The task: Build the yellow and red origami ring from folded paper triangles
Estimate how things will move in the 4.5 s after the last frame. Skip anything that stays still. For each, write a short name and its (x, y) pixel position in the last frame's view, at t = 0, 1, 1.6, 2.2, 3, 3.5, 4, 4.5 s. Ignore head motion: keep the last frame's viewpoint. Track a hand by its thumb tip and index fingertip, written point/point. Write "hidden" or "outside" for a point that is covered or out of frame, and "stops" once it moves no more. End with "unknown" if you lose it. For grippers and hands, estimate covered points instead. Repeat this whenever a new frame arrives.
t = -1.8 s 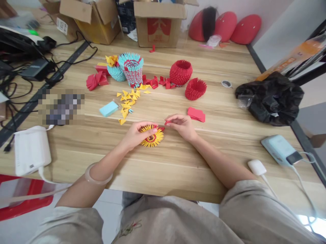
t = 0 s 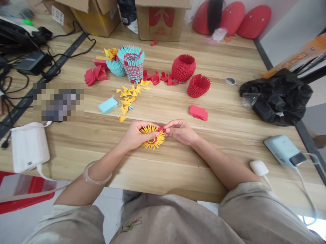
small red paper triangle: (163, 129) (161, 131) (161, 133) (160, 134) (159, 136) stops
left hand: (161, 135)/(160, 129) (157, 137)/(158, 131) (158, 138)/(159, 132) (158, 137)/(159, 132) (156, 141)/(159, 136) stops
right hand: (166, 131)/(165, 128) (164, 133)/(163, 130) (164, 134)/(163, 131) (163, 135)/(163, 131) (163, 138)/(163, 135) stops

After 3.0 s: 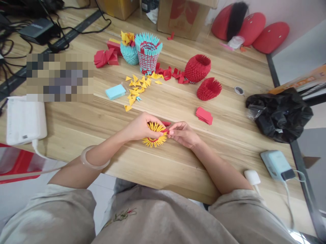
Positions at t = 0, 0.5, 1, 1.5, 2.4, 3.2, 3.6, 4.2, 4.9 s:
left hand: (162, 135)/(165, 131) (160, 135)/(163, 131) (161, 135)/(164, 131) (160, 135)/(163, 131) (159, 134)/(163, 130) (159, 134)/(164, 130) (161, 133)/(164, 126) (164, 135)/(162, 130) (168, 133)/(166, 124)
right hand: (170, 133)/(169, 130) (168, 134)/(169, 131) (168, 133)/(169, 131) (168, 134)/(169, 131) (167, 134)/(169, 131) (167, 134)/(169, 130) (166, 131)/(169, 128) (165, 132)/(171, 129) (172, 125)/(176, 126)

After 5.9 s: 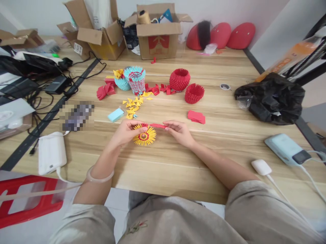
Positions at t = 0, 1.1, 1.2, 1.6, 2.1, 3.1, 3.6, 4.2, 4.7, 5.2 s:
yellow and red origami ring: (145, 135) (152, 137) (152, 138) (155, 140) (155, 141) (153, 142) (154, 141) (154, 139) (155, 143) (157, 142)
strip of stacked red paper triangles: (158, 126) (177, 122) (177, 123) (171, 126) (168, 127) (169, 128) (170, 129) (176, 122) (173, 124) (169, 126)
left hand: (149, 129)/(149, 127) (158, 137)/(156, 131) (158, 138)/(156, 132) (163, 139)/(160, 135) (162, 140)/(160, 137) (161, 143)/(160, 139) (162, 141)/(162, 137) (161, 136)/(161, 129) (162, 137)/(161, 135) (162, 139)/(162, 133)
right hand: (165, 129)/(163, 124) (173, 127)/(174, 124) (173, 128)/(174, 126) (168, 130)/(170, 126) (166, 132)/(168, 126) (161, 136)/(169, 129) (161, 136)/(167, 131) (168, 127)/(171, 124) (167, 128)/(169, 126) (166, 131)/(169, 124)

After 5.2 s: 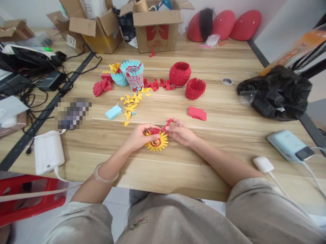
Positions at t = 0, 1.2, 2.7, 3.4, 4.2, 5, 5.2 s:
strip of stacked red paper triangles: (169, 123) (168, 124) (174, 119) (171, 121) (169, 120) (175, 120) (170, 118)
left hand: (162, 137)/(161, 131) (162, 139)/(162, 131) (159, 127)/(156, 127) (161, 137)/(158, 128) (162, 136)/(160, 125) (156, 134)/(163, 133) (155, 135)/(162, 136)
right hand: (166, 128)/(169, 121) (161, 134)/(165, 127) (173, 114)/(167, 120) (167, 125)/(167, 120) (168, 124)/(168, 117) (172, 126)/(174, 124) (170, 125)/(169, 121)

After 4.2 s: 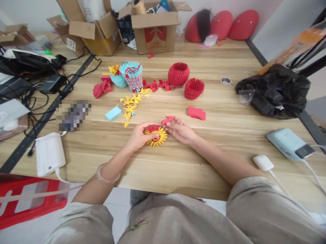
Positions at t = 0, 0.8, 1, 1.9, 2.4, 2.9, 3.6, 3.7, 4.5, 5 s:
strip of stacked red paper triangles: (168, 120) (174, 120) (169, 118) (179, 148) (176, 149) (178, 121) (175, 121) (173, 120) (170, 121) (168, 122)
left hand: (161, 136)/(160, 125) (156, 134)/(162, 133) (154, 136)/(162, 136) (157, 135)/(157, 132) (159, 135)/(158, 137) (161, 131)/(158, 124) (161, 130)/(159, 128) (161, 130)/(159, 129) (162, 131)/(160, 129) (163, 135)/(160, 128)
right hand: (167, 124)/(168, 118) (171, 126)/(173, 124) (169, 126)/(168, 121) (163, 144)/(159, 140) (162, 141)/(157, 140) (168, 121)/(171, 120) (166, 123)/(167, 122) (167, 124)/(170, 119) (167, 124)/(168, 122) (166, 125)/(167, 122)

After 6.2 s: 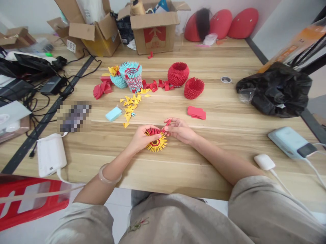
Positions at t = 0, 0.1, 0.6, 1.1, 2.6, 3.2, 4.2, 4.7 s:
right hand: (165, 129)/(166, 123) (165, 129)/(166, 123) (163, 131)/(167, 123) (161, 134)/(166, 125) (165, 128)/(166, 123) (163, 132)/(163, 123) (168, 123)/(169, 116) (166, 124)/(165, 121)

